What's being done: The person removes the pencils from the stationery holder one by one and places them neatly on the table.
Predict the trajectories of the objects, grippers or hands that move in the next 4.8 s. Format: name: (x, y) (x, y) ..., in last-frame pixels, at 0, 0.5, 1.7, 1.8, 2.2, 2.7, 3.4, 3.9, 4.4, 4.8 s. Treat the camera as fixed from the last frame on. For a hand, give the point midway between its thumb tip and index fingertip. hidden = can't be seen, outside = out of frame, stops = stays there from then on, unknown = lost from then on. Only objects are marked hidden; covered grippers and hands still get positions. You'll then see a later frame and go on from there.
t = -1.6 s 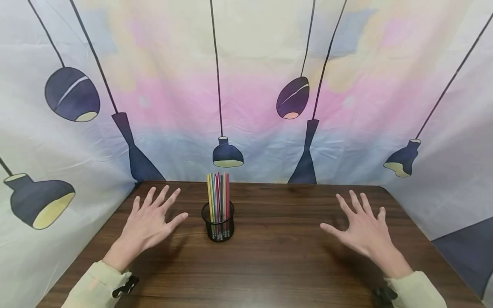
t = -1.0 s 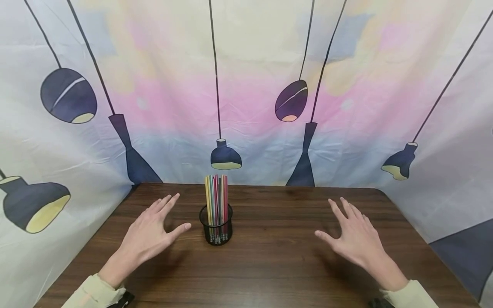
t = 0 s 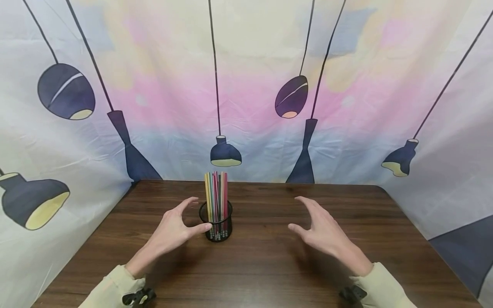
right hand: (287, 212) (270, 211) (232, 203) (229, 201) (222, 196) (218, 195) (217, 194) (216, 194) (217, 192) (220, 187)

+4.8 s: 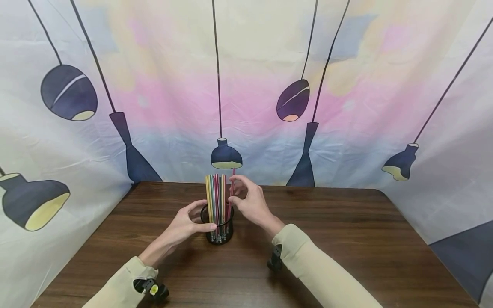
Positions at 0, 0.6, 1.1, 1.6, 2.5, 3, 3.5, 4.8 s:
red pencil: (231, 197) (232, 187) (240, 179) (255, 188) (261, 213) (262, 220) (260, 223) (257, 228)
right hand: (221, 189) (223, 173) (231, 166) (247, 174) (253, 200) (253, 208) (250, 211) (247, 217)

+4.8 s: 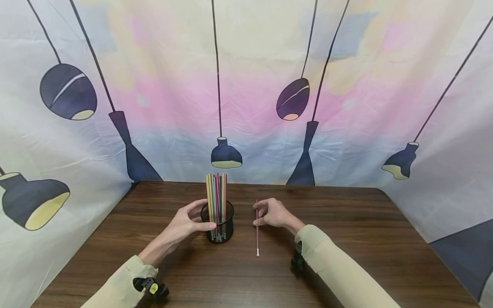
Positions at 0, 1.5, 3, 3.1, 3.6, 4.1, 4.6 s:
right hand: (247, 216) (244, 220) (245, 214) (245, 213) (242, 209) (234, 205) (228, 202)

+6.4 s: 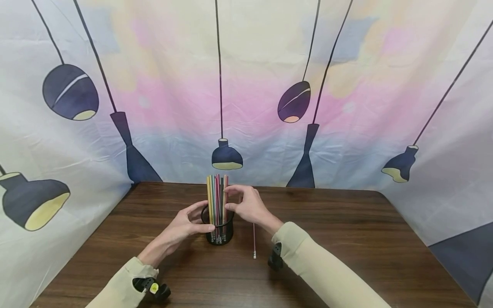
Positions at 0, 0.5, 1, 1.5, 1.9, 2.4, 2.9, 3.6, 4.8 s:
red pencil: (226, 207) (226, 207) (227, 206) (228, 200) (229, 190) (235, 185) (252, 184) (264, 204) (266, 224)
right hand: (217, 199) (216, 198) (218, 196) (219, 186) (221, 176) (226, 171) (243, 171) (255, 189) (256, 211)

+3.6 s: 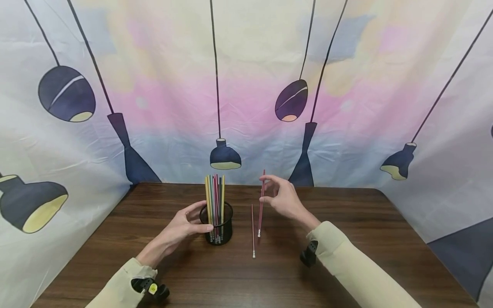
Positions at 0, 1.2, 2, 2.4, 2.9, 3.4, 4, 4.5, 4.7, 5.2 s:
red pencil: (262, 204) (264, 223) (262, 227) (262, 229) stops
right hand: (253, 189) (255, 210) (252, 214) (252, 217) (250, 220) stops

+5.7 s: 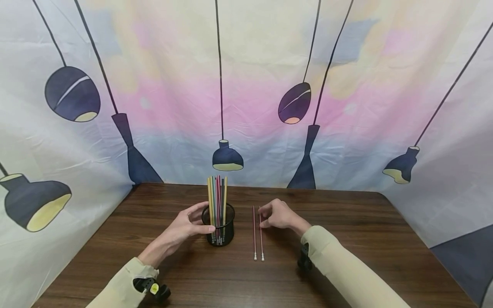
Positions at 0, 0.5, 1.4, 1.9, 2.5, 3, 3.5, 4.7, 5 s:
yellow pencil: (225, 209) (225, 209) (225, 209) (225, 209) (225, 209) (224, 209) (224, 209) (227, 202) (227, 198)
right hand: (253, 220) (250, 214) (231, 205) (221, 201) (216, 199) (215, 202) (215, 202) (216, 193) (217, 187)

